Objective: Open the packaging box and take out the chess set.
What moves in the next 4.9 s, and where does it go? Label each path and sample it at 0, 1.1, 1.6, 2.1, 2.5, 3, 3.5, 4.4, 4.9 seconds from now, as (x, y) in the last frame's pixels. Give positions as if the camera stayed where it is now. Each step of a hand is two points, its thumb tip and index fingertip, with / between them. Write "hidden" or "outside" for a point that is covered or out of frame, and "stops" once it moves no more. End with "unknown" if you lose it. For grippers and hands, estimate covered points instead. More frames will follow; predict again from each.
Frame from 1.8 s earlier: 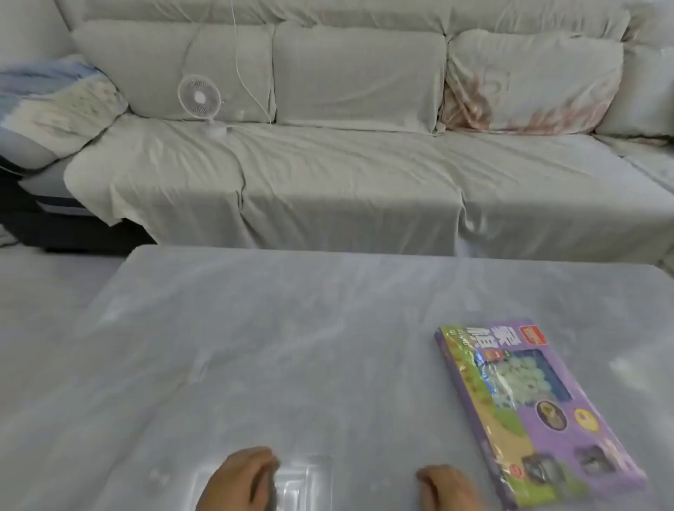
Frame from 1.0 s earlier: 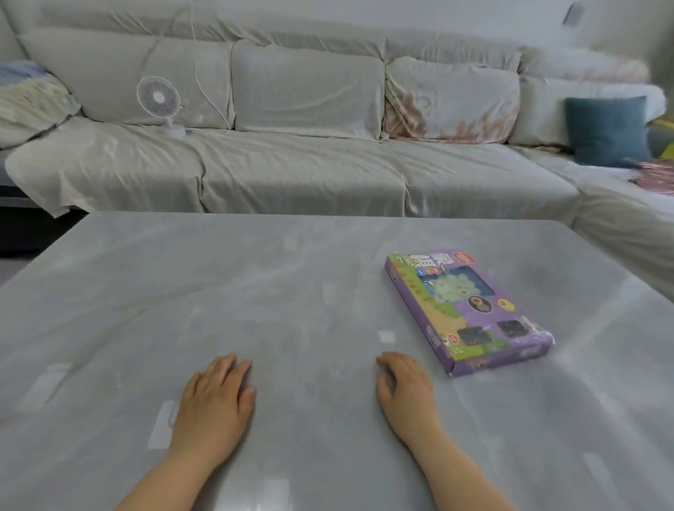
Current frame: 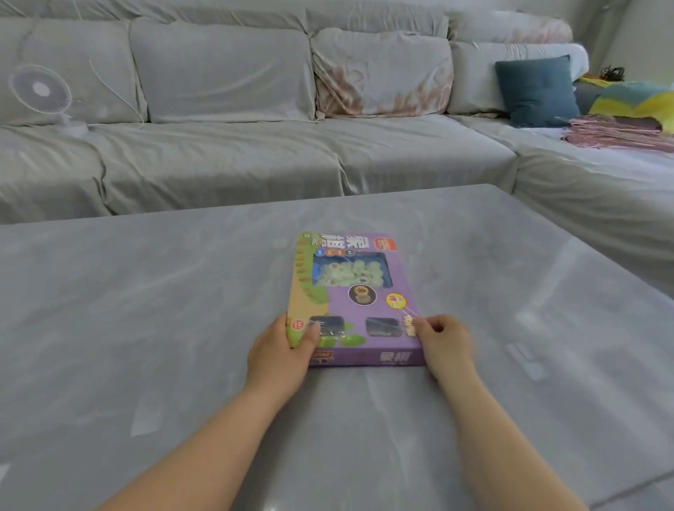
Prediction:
purple cardboard chess box: (353, 297) (301, 332) (264, 325) (249, 318) (252, 317) (175, 356) (204, 370) (223, 374) (188, 382)
clear plastic wrapper: (353, 297) (345, 309) (378, 309) (393, 274) (401, 281) stops
blue chess piece case with clear lid: (352, 272) (312, 301) (269, 295) (246, 288) (251, 288) (156, 323) (187, 344) (191, 359) (181, 360)
interlocked metal ring puzzle: (327, 327) (252, 367) (215, 366) (207, 362) (217, 362) (173, 403) (255, 405) (276, 401) (266, 405)
small looped metal wire puzzle: (384, 328) (318, 386) (285, 369) (277, 351) (283, 352) (230, 356) (276, 349) (276, 344) (264, 349)
left hand: (315, 314)/(307, 320) (226, 346)/(229, 329) (185, 341)/(188, 327) (175, 347)/(179, 334) (176, 354)/(172, 336) (118, 432)/(84, 415) (47, 436)/(54, 415) (114, 410)/(58, 375) (214, 469)/(200, 433)
right hand: (413, 316)/(416, 327) (377, 282)/(375, 290) (394, 264)/(397, 282) (442, 299)/(436, 290) (460, 274)/(491, 259) (215, 407)/(226, 391) (267, 389)/(271, 399) (282, 369)/(297, 367) (279, 378)/(251, 369)

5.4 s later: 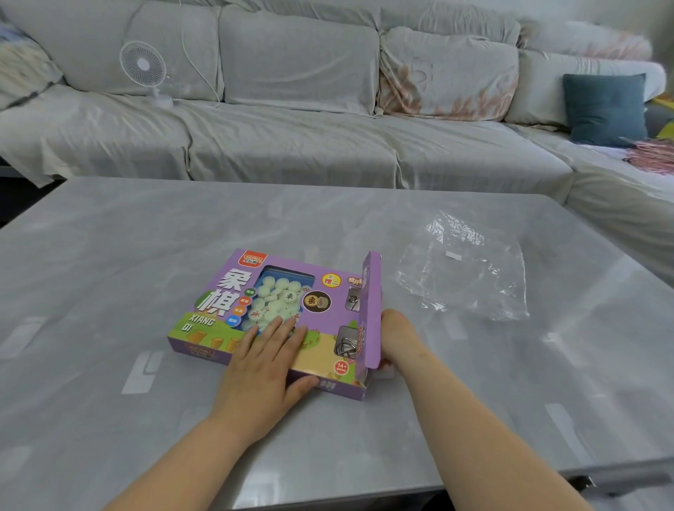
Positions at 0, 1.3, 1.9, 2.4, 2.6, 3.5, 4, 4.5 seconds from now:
purple cardboard chess box: (282, 319) (275, 317) (264, 316) (247, 301) (231, 286) (312, 221) (370, 229) (397, 236)
clear plastic insert tray: hidden (309, 325) (352, 334) (352, 332) (347, 333) (363, 343) stops
blue chess piece case with clear lid: (276, 301) (287, 311) (340, 322) (340, 317) (339, 315) (345, 331) stops
interlocked metal ring puzzle: (348, 345) hidden (422, 355) (413, 352) (410, 353) (429, 364) stops
small looped metal wire puzzle: (354, 299) hidden (414, 314) (411, 311) (410, 310) (413, 317) stops
double-loop metal wire pin: hidden hidden hidden (375, 304) (375, 303) (379, 320) stops
folded white chessboard sheet: hidden (255, 297) (276, 287) (293, 280) (300, 277) (301, 315) stops
left hand: (316, 355)/(298, 336) (189, 295)/(193, 297) (163, 296)/(167, 300) (221, 307)/(215, 298) (195, 290)/(189, 280) (272, 202)/(264, 208) (345, 222)/(340, 218) (358, 227)/(341, 210)
right hand: (371, 336)/(369, 342) (389, 320)/(386, 338) (428, 323)/(423, 344) (424, 328)/(427, 343) (423, 328)/(425, 345) (438, 330)/(442, 319) (434, 332)/(447, 315) (436, 330)/(446, 313)

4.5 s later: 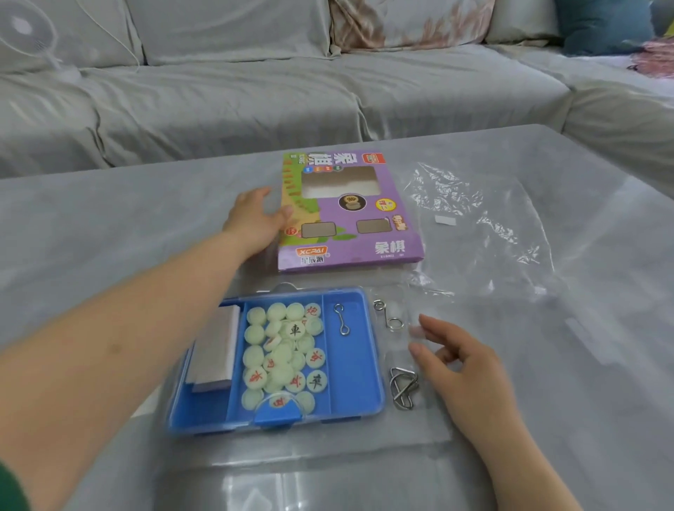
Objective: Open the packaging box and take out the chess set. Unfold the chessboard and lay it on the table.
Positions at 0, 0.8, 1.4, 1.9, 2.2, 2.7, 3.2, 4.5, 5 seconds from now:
clear plastic insert tray: (305, 371) (255, 429) (197, 508) outside outside outside outside stops
blue chess piece case with clear lid: (279, 359) (247, 404) (246, 408) (245, 401) (248, 386) (266, 356) (268, 343) outside (82, 460)
double-loop metal wire pin: (342, 319) (342, 319) (342, 319) (329, 325) (324, 318) hidden hidden (22, 363) (108, 357)
folded white chessboard sheet: (214, 348) (191, 387) (183, 393) (179, 387) (182, 374) (199, 358) (194, 350) outside outside
left hand: (291, 204)/(268, 183) outside/(118, 392) outside/(124, 393) outside/(115, 402) (146, 495)/(175, 449) (182, 458)/(134, 358) (132, 403)/(137, 346) outside outside
right hand: (404, 343)/(413, 322) (247, 450)/(246, 343) (241, 458)/(222, 411) outside/(230, 489) (237, 438)/(216, 387) (308, 483)/(270, 409) (313, 396)/(258, 361) (84, 502)/(143, 434) (142, 428)/(178, 389)

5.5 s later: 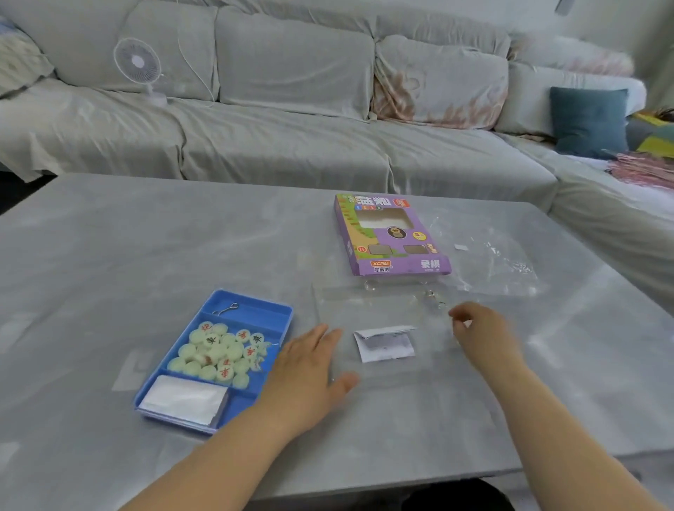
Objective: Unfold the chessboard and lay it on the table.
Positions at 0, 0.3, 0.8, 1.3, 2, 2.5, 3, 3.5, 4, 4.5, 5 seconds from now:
clear plastic insert tray: (395, 332) (395, 332) (395, 332) (395, 332) (431, 344) (454, 365) stops
interlocked metal ring puzzle: (463, 342) (472, 343) (490, 354) (519, 369) (371, 283) (378, 296) stops
small looped metal wire puzzle: (434, 299) (434, 299) (434, 299) (434, 299) (469, 315) (487, 323) (484, 325) (434, 274) (374, 287) stops
folded instruction leaflet: (384, 343) (384, 343) (384, 343) (384, 343) (384, 343) (384, 343) (384, 343) (384, 343) (384, 343) (452, 373) (456, 302)
left hand: (356, 358)/(340, 307) (377, 357)/(371, 349) (391, 373)/(384, 365) (425, 398)/(404, 364) (397, 365)/(383, 321) (380, 355)/(374, 349) (388, 358)/(374, 353) (384, 378)/(383, 341) (388, 373)/(384, 338) (399, 394)/(385, 338) (393, 364)/(373, 319)
right hand: (457, 321)/(446, 312) (472, 343)/(462, 331) (489, 347)/(485, 349) (503, 353)/(518, 355) (378, 270)/(386, 277) (488, 321)/(480, 316) (492, 327)/(495, 326) (444, 275)/(444, 276) (410, 284)/(407, 282) (450, 359)/(436, 351) (453, 302)/(467, 319)

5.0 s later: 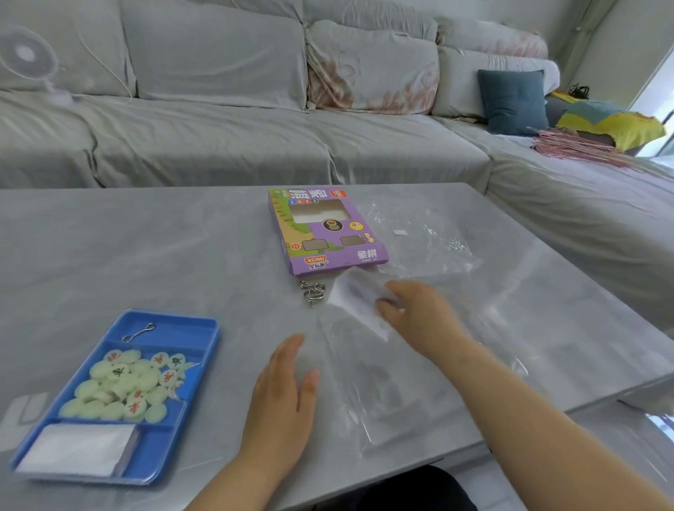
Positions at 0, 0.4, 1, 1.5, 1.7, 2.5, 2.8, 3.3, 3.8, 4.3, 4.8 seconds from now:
clear plastic insert tray: (416, 358) (416, 358) (442, 376) (483, 336) (478, 324) (460, 323) stops
blue chess piece case with clear lid: (124, 392) (124, 392) (124, 392) (124, 392) (124, 392) (134, 394) (126, 397) (135, 391) (133, 387) (136, 389) (142, 393)
folded instruction leaflet: (361, 300) (277, 362) (296, 370) (340, 361) (359, 344) (343, 347) stops
double-loop metal wire pin: (138, 332) (138, 332) (138, 332) (138, 332) (138, 332) (133, 334) (126, 335) (128, 335) (116, 337) stops
folded white chessboard sheet: (79, 449) (79, 449) (79, 449) (79, 449) (79, 449) (95, 447) (93, 451) (114, 446) (116, 438) (119, 449) (119, 449)
left hand: (313, 372)/(300, 323) (268, 367)/(260, 331) (301, 388)/(286, 339) (327, 370)/(333, 329) (348, 334)/(351, 301) (104, 431)/(56, 389) (109, 427)/(59, 381) (127, 443)/(105, 418) (110, 423)/(111, 433) (120, 436)/(113, 444) (209, 357)/(156, 307)
right hand: (380, 293)/(393, 311) (293, 345)/(280, 321) (473, 391)/(508, 345) (520, 331)/(517, 295) (514, 311)/(516, 280) (188, 369)/(204, 355) (180, 378)/(179, 380) (182, 360)/(186, 362) (208, 359)/(202, 359) (213, 364)/(199, 377) (218, 373)/(205, 381)

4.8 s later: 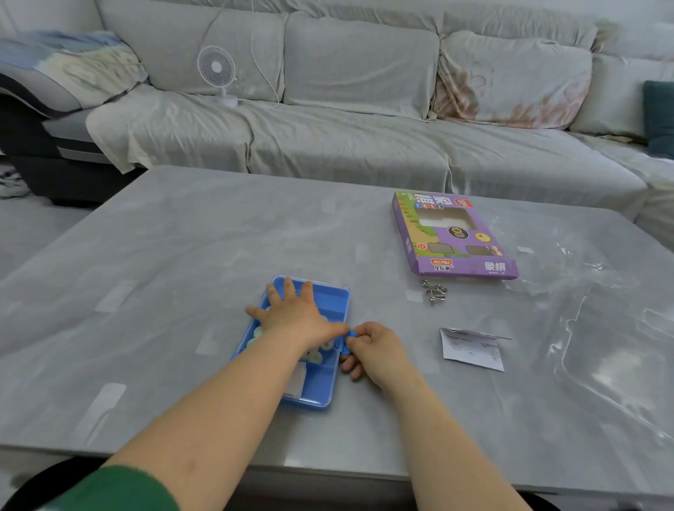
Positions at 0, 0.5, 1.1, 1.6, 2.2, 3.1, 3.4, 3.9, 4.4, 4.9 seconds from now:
blue chess piece case with clear lid: (295, 340) (301, 342) (293, 341) (292, 339) (292, 339) (292, 339) (292, 339) (294, 340) (204, 312) (135, 308)
double-loop metal wire pin: (281, 295) (281, 295) (281, 295) (281, 295) (274, 296) (420, 312) stops
folded white chessboard sheet: (292, 381) (292, 381) (292, 381) (292, 381) (292, 381) (274, 367) (286, 334) (380, 338) (333, 335) (304, 321)
left hand: (348, 325)/(309, 275) (341, 285)/(317, 247) (178, 258)/(173, 260) (272, 373)/(279, 348) (272, 369)/(273, 369) (249, 354)/(261, 350) (252, 318)/(254, 332) (298, 412)/(298, 400) (182, 371)/(179, 369) (80, 376)/(90, 342)
right hand: (353, 341)/(347, 344) (349, 337)/(347, 339) (348, 334)/(340, 329) (317, 282)/(308, 273) (283, 281)/(283, 282) (423, 295)/(427, 287) (307, 319)/(308, 298) (382, 317)/(377, 325) (336, 314)/(330, 326) (308, 287)/(323, 306)

